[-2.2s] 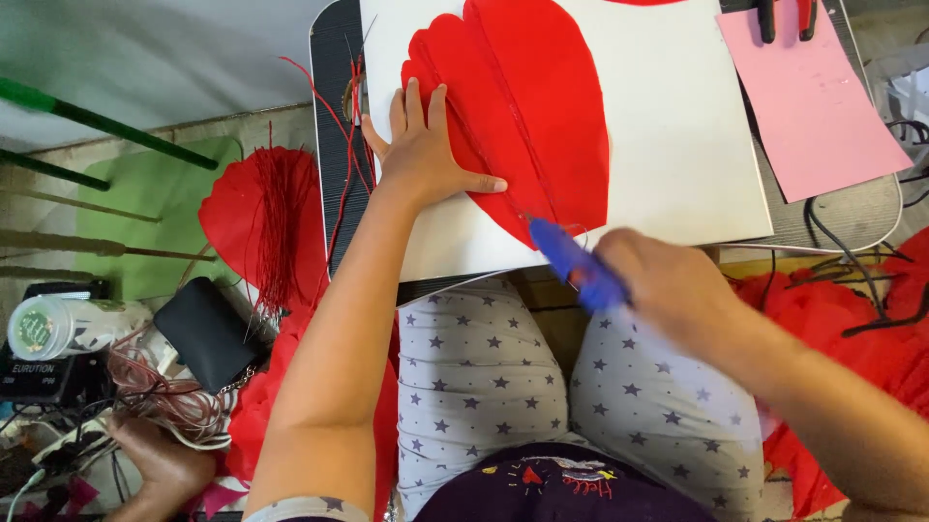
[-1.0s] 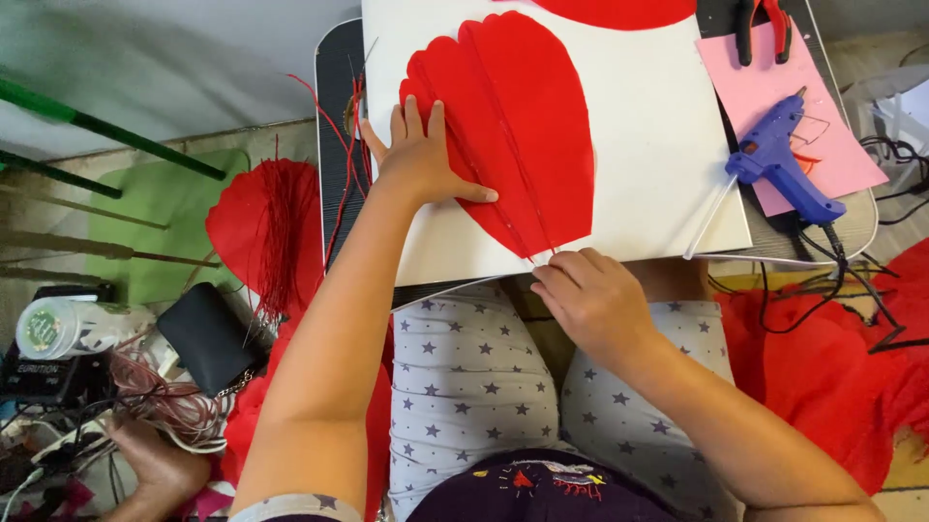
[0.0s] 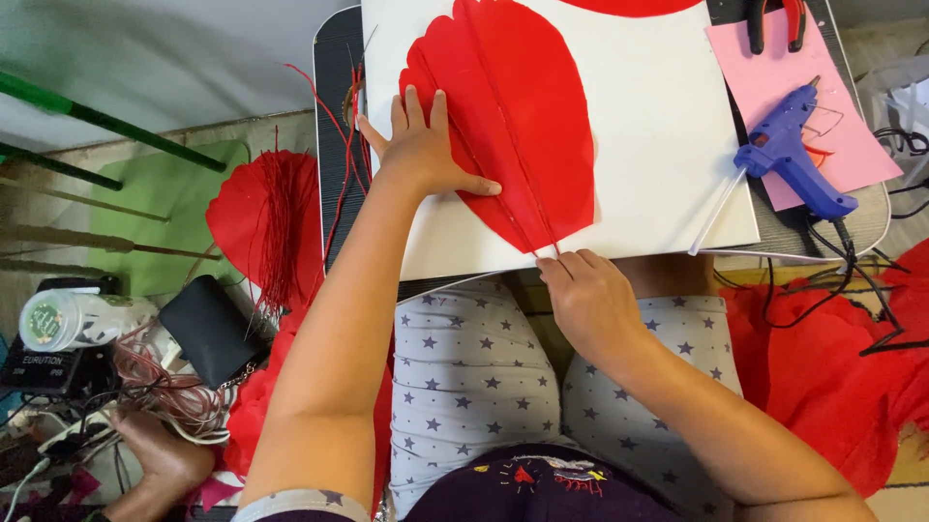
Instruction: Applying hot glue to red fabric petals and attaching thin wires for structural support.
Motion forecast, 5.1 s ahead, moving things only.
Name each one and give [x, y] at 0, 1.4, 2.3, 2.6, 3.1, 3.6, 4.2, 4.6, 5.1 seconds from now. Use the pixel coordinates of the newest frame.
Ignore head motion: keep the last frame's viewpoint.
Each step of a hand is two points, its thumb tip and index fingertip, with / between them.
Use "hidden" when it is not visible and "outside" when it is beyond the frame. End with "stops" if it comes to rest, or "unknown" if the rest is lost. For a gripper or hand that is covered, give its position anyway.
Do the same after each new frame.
right hand: [550, 273]/[546, 261] [488, 160]/[485, 164] [484, 154]/[476, 157] [478, 153]/[469, 148] [419, 69]/[429, 67] [428, 67]/[442, 64] [420, 42]/[412, 52] [428, 85]/[421, 60] [419, 28]/[413, 45]

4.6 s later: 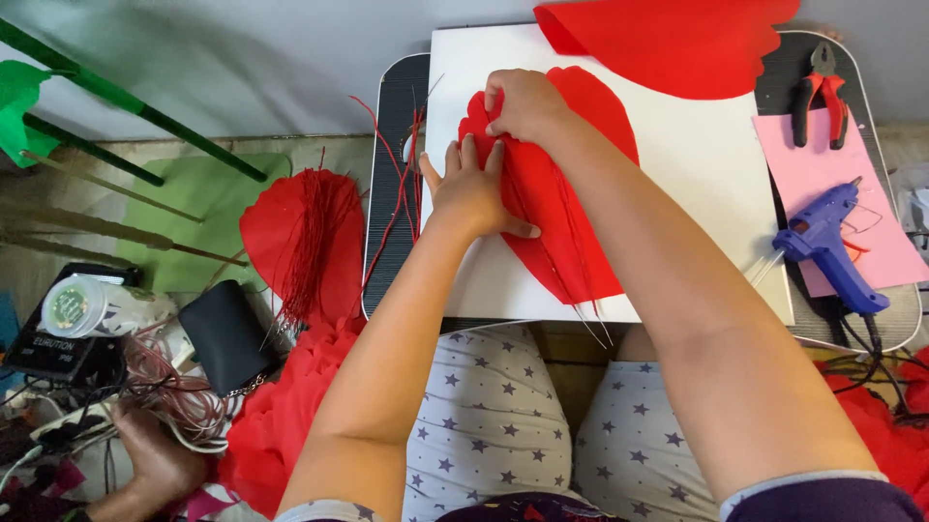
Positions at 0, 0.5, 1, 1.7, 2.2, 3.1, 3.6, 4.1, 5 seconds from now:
left hand: [533, 238]/[495, 148] [537, 238]/[496, 146] [536, 232]/[502, 143] [539, 235]/[509, 146] [545, 244]/[523, 182] [553, 248]/[523, 181] [543, 244]/[522, 182] [546, 243]/[515, 177] [452, 137]/[475, 121]
right hand: [494, 136]/[493, 114] [497, 86]/[488, 100] [531, 158]/[517, 166] [557, 190]/[534, 196] [572, 208]/[540, 209] [584, 258]/[559, 261] [599, 293]/[576, 281] [594, 321]/[564, 287] [542, 188]/[523, 170]

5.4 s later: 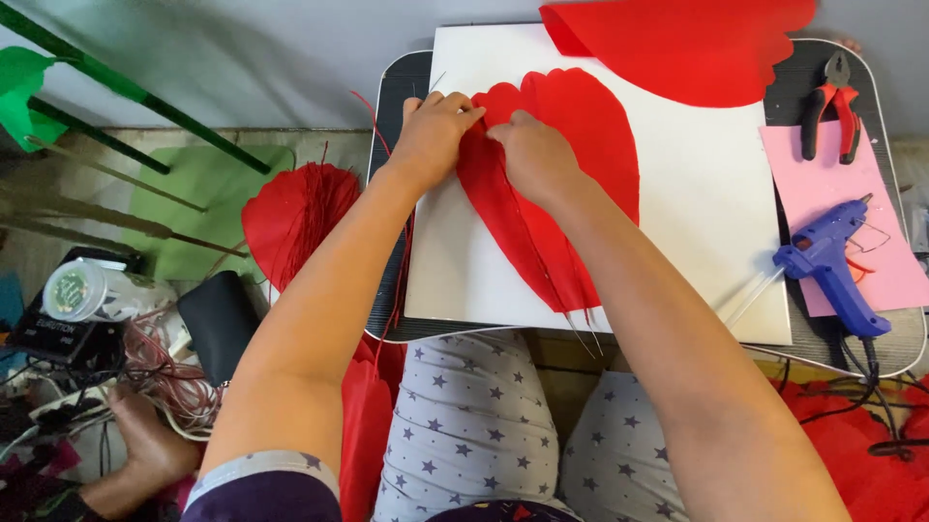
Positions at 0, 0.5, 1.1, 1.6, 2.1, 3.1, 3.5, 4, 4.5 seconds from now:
red-wrapped thin wire: [411, 199] [411, 199] [411, 199] [385, 206] [460, 251] [679, 268] [718, 266] [673, 255] [658, 245]
left hand: [449, 137]/[479, 115] [446, 136]/[480, 121] [349, 323]/[347, 286] [341, 315]/[344, 312] [416, 344]/[420, 338] [546, 423]/[561, 405] [542, 405]/[549, 389] [540, 416]/[559, 400] [542, 397]/[548, 386]
right hand: [512, 149]/[492, 139] [543, 170]/[529, 126] [537, 455]/[543, 454] [542, 410]/[568, 445] [573, 343]/[555, 344] [644, 307]/[624, 320] [566, 372]/[561, 367] stops

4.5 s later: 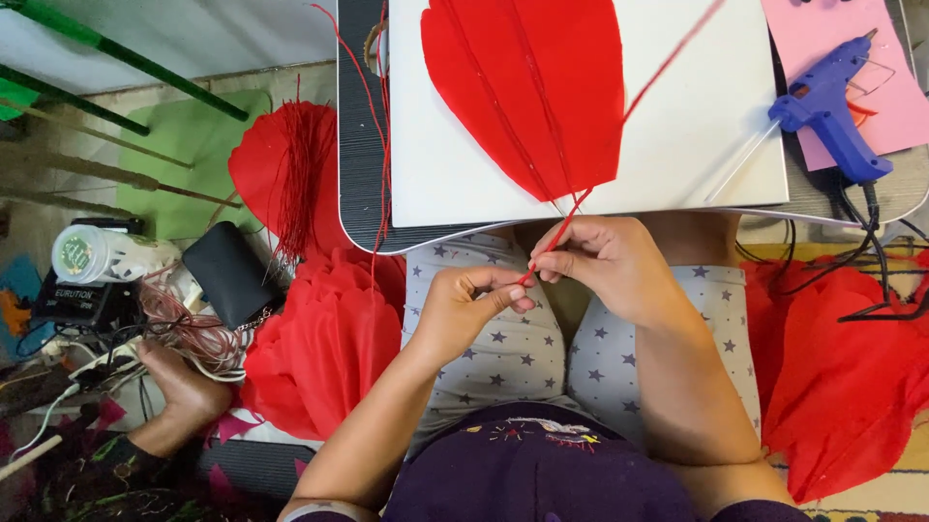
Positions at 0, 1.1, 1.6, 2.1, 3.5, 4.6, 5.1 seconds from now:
red-wrapped thin wire: [629, 116] [619, 115] [633, 136] [641, 140] [646, 153] [608, 145] [608, 167]
left hand: [523, 292]/[528, 281] [527, 282]/[554, 287] [529, 288]/[543, 281] [530, 276]/[539, 260] [538, 267]/[545, 257] [548, 293]/[557, 282] [545, 288]/[556, 272]
right hand: [542, 259]/[538, 258] [544, 265]/[542, 261] [547, 264]/[544, 254] [554, 251]/[546, 249] [550, 238]/[545, 235] [560, 236]/[554, 249] [562, 244]/[563, 252]

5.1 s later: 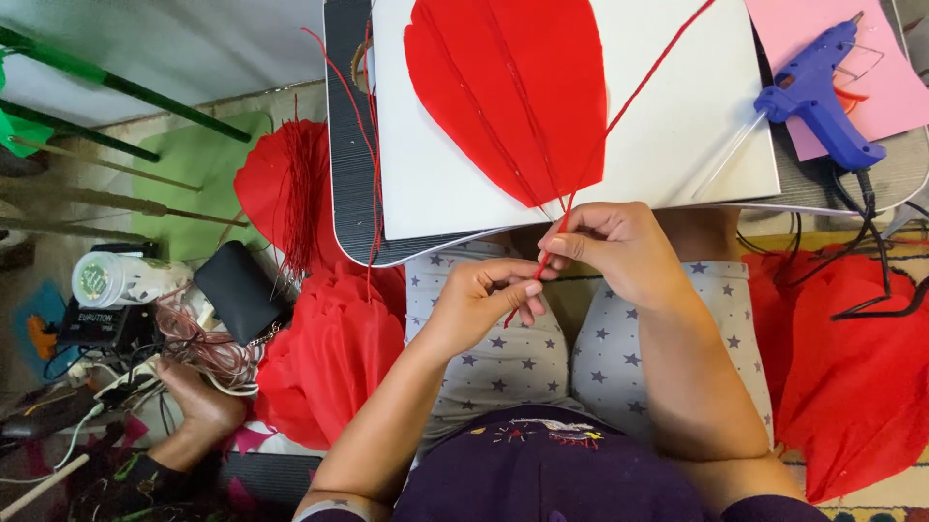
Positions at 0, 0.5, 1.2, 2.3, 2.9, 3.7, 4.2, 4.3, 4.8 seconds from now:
red-wrapped thin wire: [589, 162] [583, 170] [588, 175] [586, 192] [589, 197] [572, 213] [560, 238] [557, 239] [567, 232]
right hand: [549, 243]/[551, 251] [552, 239]/[551, 244] [547, 249]/[546, 248] [565, 231]/[559, 233] [565, 231]/[558, 236] [561, 232]/[556, 236] [566, 230]/[561, 235] stops

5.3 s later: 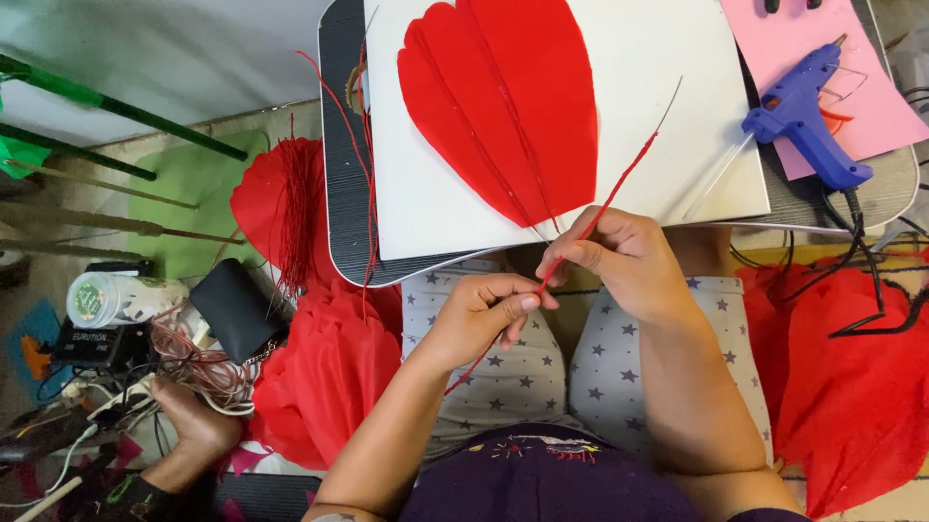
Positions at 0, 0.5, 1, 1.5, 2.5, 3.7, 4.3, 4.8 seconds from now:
red-wrapped thin wire: [568, 251] [558, 261] [550, 265] [543, 255] [540, 264] [548, 282] [550, 297] [530, 297]
left hand: [535, 297]/[547, 302] [533, 305]/[539, 319] [542, 303]/[554, 279] [531, 279]/[540, 255] [522, 285]/[533, 259] [538, 306]/[550, 277] [542, 313]/[555, 296] [523, 311]/[530, 299]
right hand: [564, 247]/[558, 256] [562, 242]/[567, 257] [553, 245]/[553, 264] [550, 249]/[547, 255] [561, 236]/[555, 244] [575, 230]/[566, 243] [593, 215]/[577, 242] [602, 209]/[582, 234]

